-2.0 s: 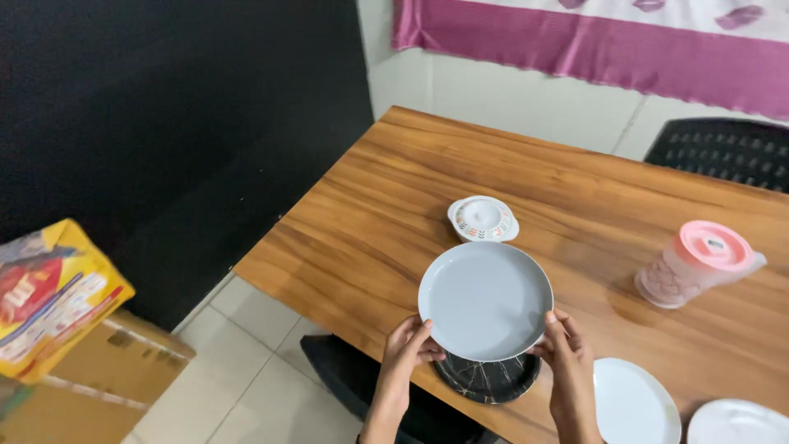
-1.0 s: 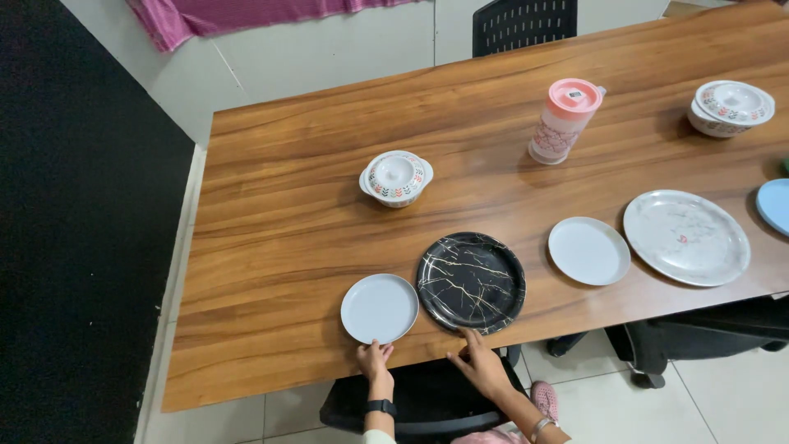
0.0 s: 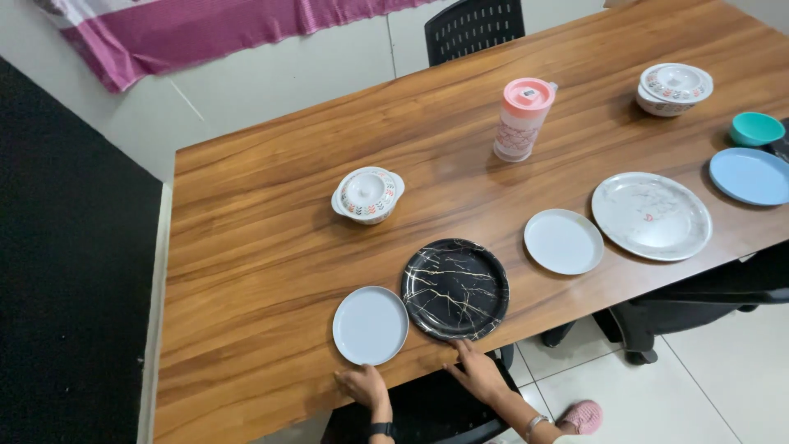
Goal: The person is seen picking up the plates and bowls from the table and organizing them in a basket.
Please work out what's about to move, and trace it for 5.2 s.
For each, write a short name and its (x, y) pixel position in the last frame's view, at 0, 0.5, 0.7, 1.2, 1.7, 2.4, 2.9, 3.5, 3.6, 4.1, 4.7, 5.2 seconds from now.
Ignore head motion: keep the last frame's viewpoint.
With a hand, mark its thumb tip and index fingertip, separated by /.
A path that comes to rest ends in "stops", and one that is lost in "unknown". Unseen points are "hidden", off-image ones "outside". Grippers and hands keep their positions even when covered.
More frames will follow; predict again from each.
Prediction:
left hand: (361, 363)/(334, 371) (459, 315)/(445, 301) (570, 279)/(558, 262) outside outside unknown
right hand: (444, 365)/(451, 341) (534, 304)/(541, 281) (696, 287)/(705, 270) outside unknown

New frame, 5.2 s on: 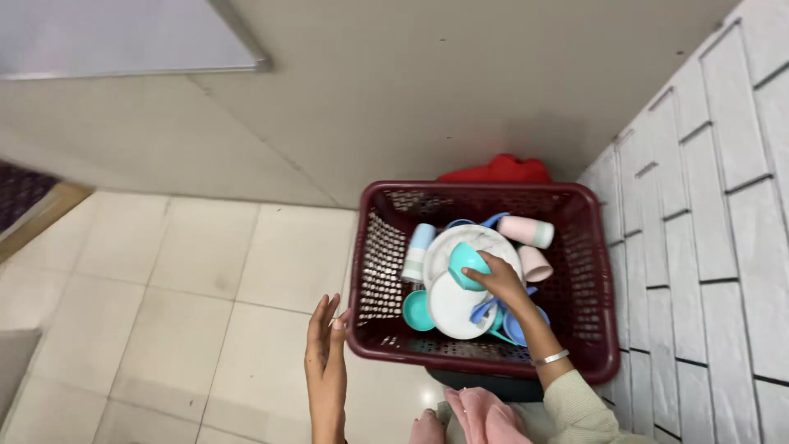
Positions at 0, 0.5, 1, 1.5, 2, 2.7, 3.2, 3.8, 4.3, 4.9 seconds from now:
teal bowl: (467, 265) outside outside outside hidden hidden outside outside outside outside
left hand: (336, 322)/(326, 296) outside unknown
right hand: (460, 271)/(465, 260) outside outside outside unknown

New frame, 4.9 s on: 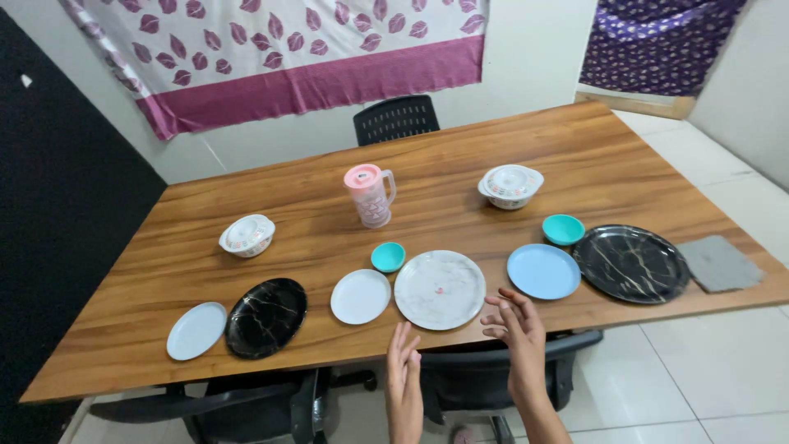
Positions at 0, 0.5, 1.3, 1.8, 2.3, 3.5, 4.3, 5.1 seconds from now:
left hand: (411, 352)/(397, 326) (654, 370)/(625, 329) unknown
right hand: (505, 302)/(501, 290) outside unknown

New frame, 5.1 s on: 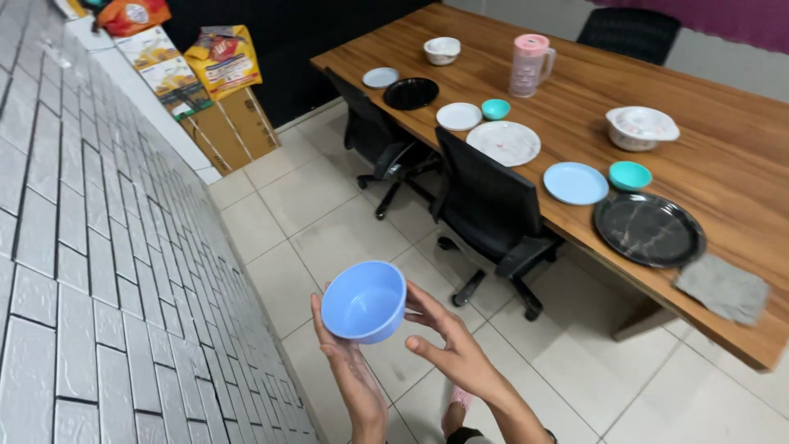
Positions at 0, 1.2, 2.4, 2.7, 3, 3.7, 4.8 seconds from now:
blue bowl: (364, 302) (340, 27) (401, 38) (407, 61) stops
left hand: (312, 346)/(310, 302) (320, 33)/(314, 34) (384, 53)/(390, 73) (386, 44)/(389, 64) (388, 48)/(390, 66) (362, 26)/(368, 35) (410, 29)/(433, 37)
right hand: (404, 342)/(405, 280) (390, 19)/(365, 38) (414, 35)/(413, 45) (416, 66)/(417, 68) (416, 71)/(420, 72) (397, 18)/(405, 15) (432, 71)/(446, 71)

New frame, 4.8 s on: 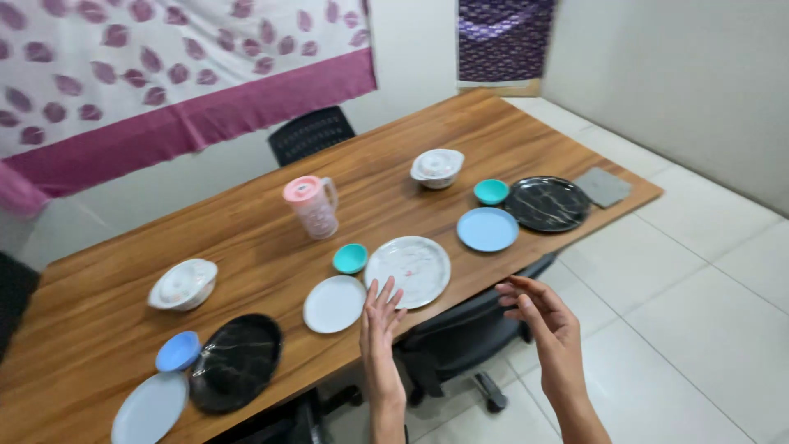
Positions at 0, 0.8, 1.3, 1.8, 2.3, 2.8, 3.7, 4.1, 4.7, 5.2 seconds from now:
left hand: (366, 309)/(376, 280) outside outside outside outside outside outside outside outside outside
right hand: (525, 300)/(514, 281) outside outside outside outside outside outside outside outside outside

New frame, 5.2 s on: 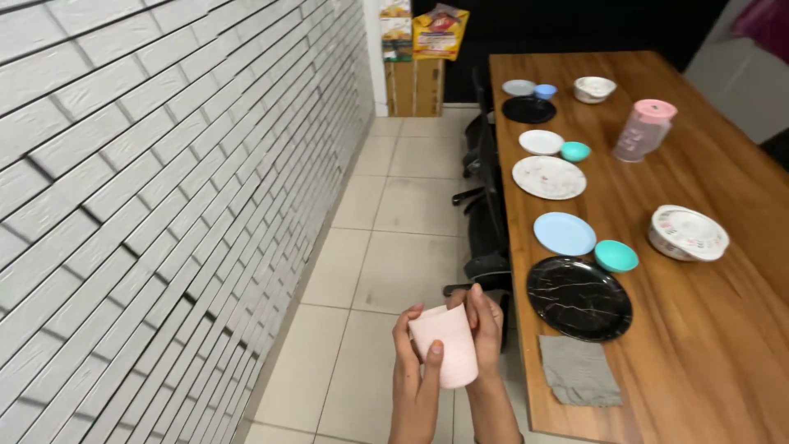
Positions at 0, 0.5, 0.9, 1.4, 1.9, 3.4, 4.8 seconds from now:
pink cup: (445, 347) (463, 255) (425, 176) (449, 162) (550, 142) (622, 146) hidden
left hand: (434, 339)/(414, 308) (452, 242)/(452, 231) (422, 179)/(418, 163) (449, 171)/(446, 149) (541, 159)/(542, 132) (593, 159)/(606, 145) outside
right hand: (478, 288)/(476, 323) (511, 218)/(497, 239) (458, 164)/(459, 161) (451, 161)/(471, 150) (540, 151)/(569, 133) (628, 192)/(673, 202) outside

